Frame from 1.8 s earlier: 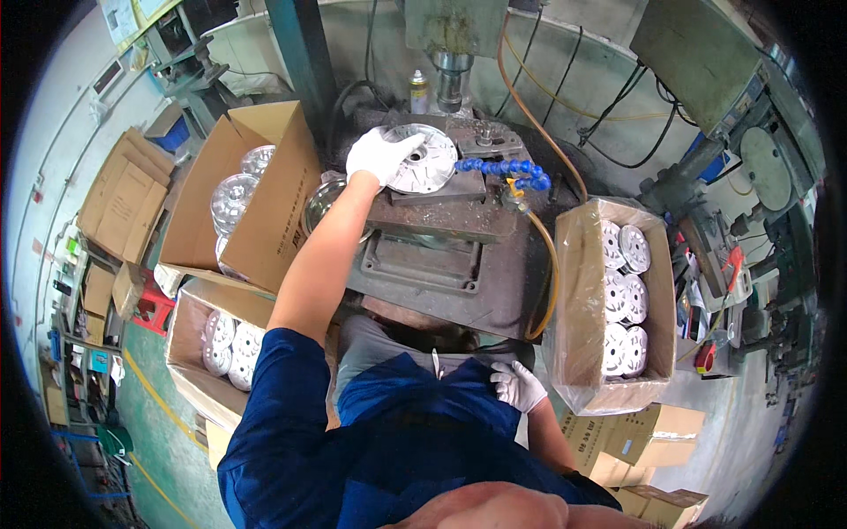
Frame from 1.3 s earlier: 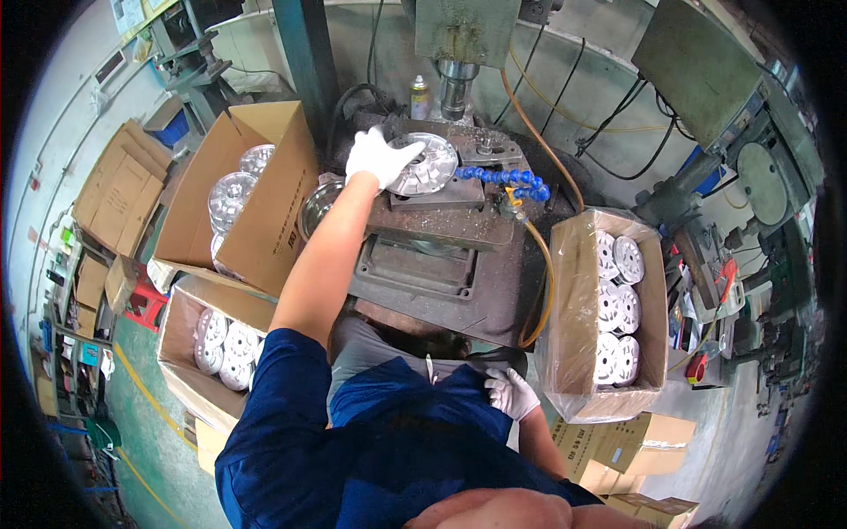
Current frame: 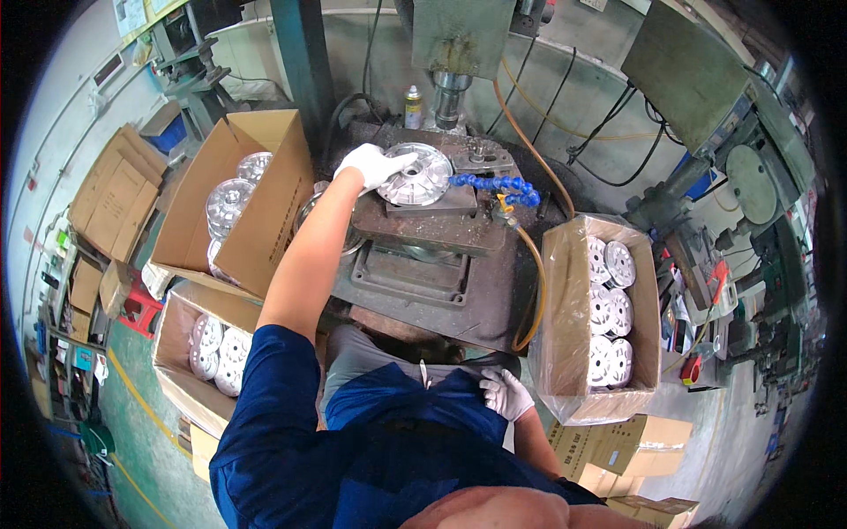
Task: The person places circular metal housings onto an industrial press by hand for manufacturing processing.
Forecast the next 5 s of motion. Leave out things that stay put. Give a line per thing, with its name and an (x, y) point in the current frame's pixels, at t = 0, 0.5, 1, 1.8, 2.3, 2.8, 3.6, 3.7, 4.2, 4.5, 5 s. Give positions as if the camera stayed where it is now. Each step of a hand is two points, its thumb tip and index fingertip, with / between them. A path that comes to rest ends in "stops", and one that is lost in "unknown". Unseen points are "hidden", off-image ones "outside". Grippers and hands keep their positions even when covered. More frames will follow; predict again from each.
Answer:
left hand: (415, 163)/(384, 171) (419, 158)/(381, 162) (412, 160)/(381, 170) (413, 161)/(380, 163) (414, 158)/(382, 158) (413, 158)/(385, 160) (412, 159)/(385, 163) (413, 159)/(385, 163) (411, 162)/(384, 162) (411, 162)/(385, 162) (410, 145)/(375, 136)

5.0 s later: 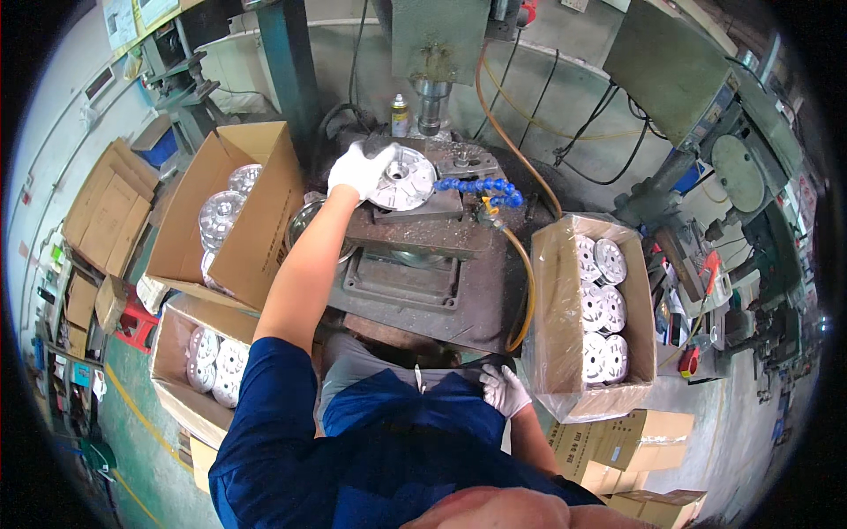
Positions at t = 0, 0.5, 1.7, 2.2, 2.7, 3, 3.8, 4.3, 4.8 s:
round silver metal housing: (400, 179) (328, 230) (612, 301) (608, 304) (612, 304) hidden hidden hidden hidden
round silver metal housing: hidden hidden hidden hidden hidden hidden (273, 407) (233, 388) (321, 319)
left hand: (394, 152)/(359, 145) (296, 206)/(296, 205) (384, 324)/(390, 337) (373, 327)/(376, 332) (366, 326)/(369, 327) (234, 327)/(236, 320) (258, 391)/(252, 400) (212, 384)/(218, 385) (277, 339)/(278, 331)
right hand: (507, 366)/(487, 368) (510, 365)/(491, 367) (621, 313)/(619, 314) (612, 316)/(625, 323) (602, 313)/(623, 315) (611, 325)/(608, 319) (489, 367)/(485, 361) (483, 360)/(481, 352) (423, 332)/(400, 355)

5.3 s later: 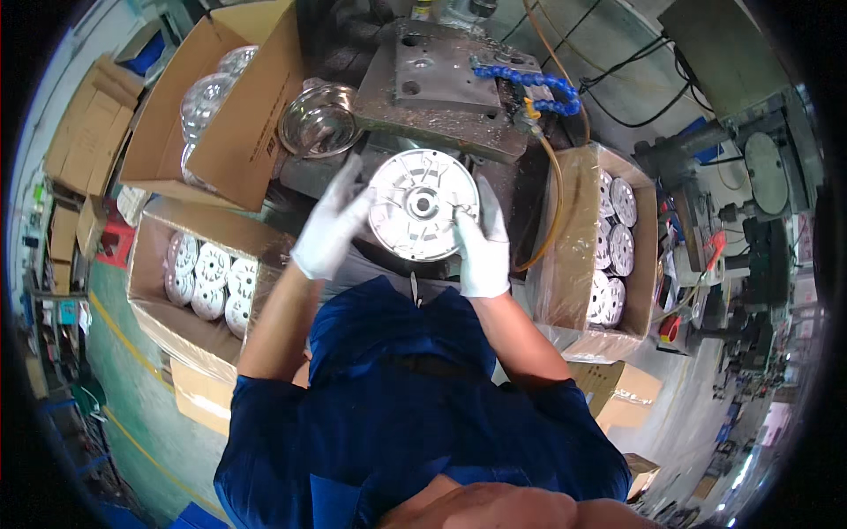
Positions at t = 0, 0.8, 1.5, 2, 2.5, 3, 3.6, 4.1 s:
round silver metal housing: (422, 204) (399, 103) (433, 64) stops
left hand: (374, 193)/(354, 157) (398, 85)/(370, 72) (431, 48)/(388, 50) (426, 51)/(377, 47) (309, 151)/(269, 142) (316, 141)/(307, 135) (331, 114)/(324, 115) (309, 164)/(306, 160)
right hand: (458, 217)/(475, 182) (430, 235)/(439, 202) (459, 289)/(457, 278) (453, 298)/(455, 288) (480, 301)/(480, 298) (462, 306)/(472, 299) (465, 309)/(475, 305) (458, 297)/(466, 288)

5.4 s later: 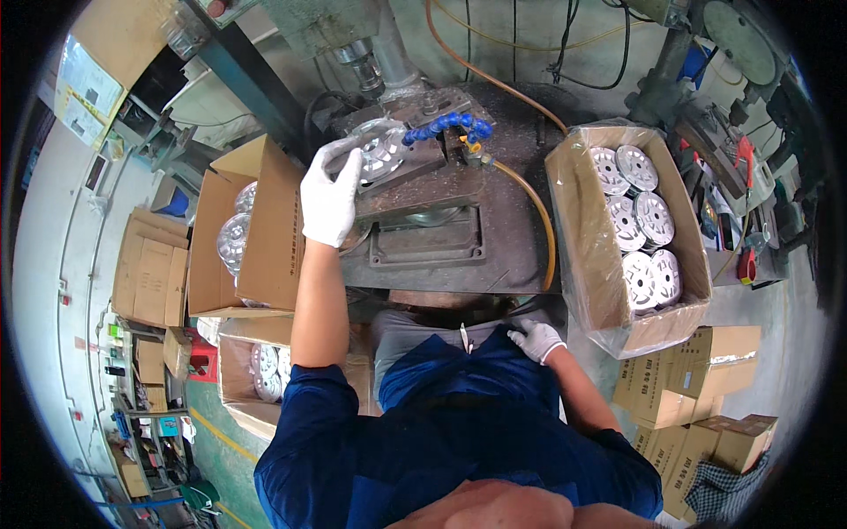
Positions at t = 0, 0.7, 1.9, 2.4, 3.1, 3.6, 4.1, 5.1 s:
left hand: (356, 153)/(354, 141) (328, 154)/(324, 141) (342, 254)/(334, 246) (343, 150)/(313, 152) (381, 132)/(352, 142) stops
right hand: (511, 334)/(519, 326) (510, 333)/(517, 325) (515, 328)/(527, 319) (513, 329)/(524, 321) (480, 337)/(486, 330) (479, 326)/(473, 332) stops

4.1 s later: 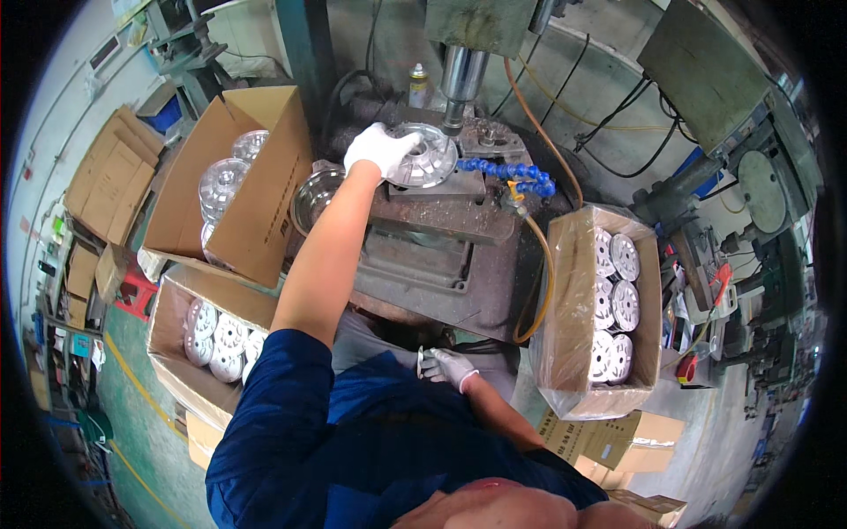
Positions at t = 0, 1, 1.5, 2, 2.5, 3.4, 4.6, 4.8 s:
round silver metal housing: (420, 155) (418, 155) (416, 147) (271, 266) (456, 351) (613, 353) hidden hidden
left hand: (419, 139)/(382, 136) (420, 138)/(384, 135) (400, 114)/(376, 114) (293, 267)/(314, 253) (429, 323)/(443, 333) (380, 301)/(391, 315) (247, 366)/(243, 357) (226, 351)/(230, 351)
right hand: (435, 350)/(424, 354) (435, 349)/(424, 353) (439, 345)/(427, 348) (435, 358)/(426, 353) (497, 357)/(500, 340) (614, 333)/(622, 326) (477, 375)/(477, 370) (474, 348)/(476, 342)

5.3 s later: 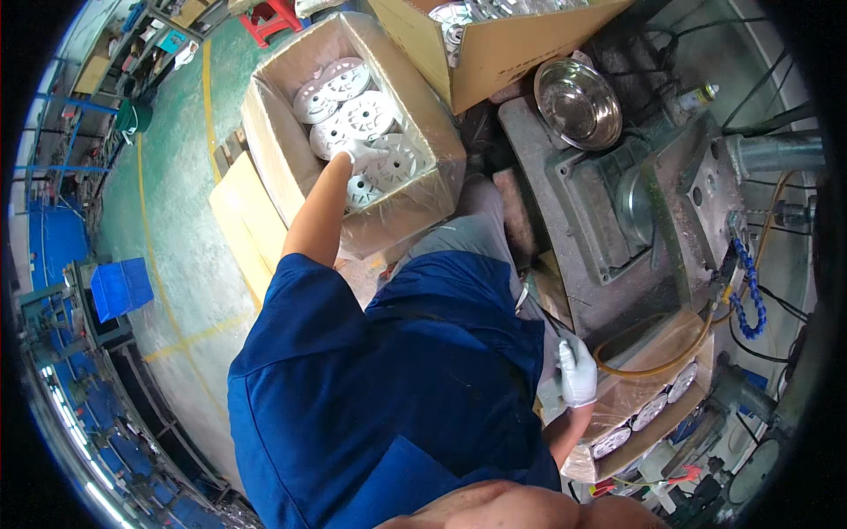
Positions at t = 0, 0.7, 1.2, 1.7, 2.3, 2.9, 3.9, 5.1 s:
round silver metal housing: (389, 161) (465, 187) (604, 305) (659, 188) (691, 153) (689, 164) (687, 158) hidden
left hand: (385, 152)/(372, 152) (453, 204)/(429, 190) (601, 332)/(642, 281) (686, 194)/(679, 152) (710, 155)/(684, 96) (707, 165)/(682, 123) (709, 161)/(681, 118) unknown
right hand: (563, 345)/(564, 338) (552, 313)/(538, 293) (611, 331)/(612, 301) (597, 328)/(581, 304) (554, 334)/(544, 325) (534, 317)/(531, 315) (543, 312)/(533, 305) (538, 297)/(521, 288)

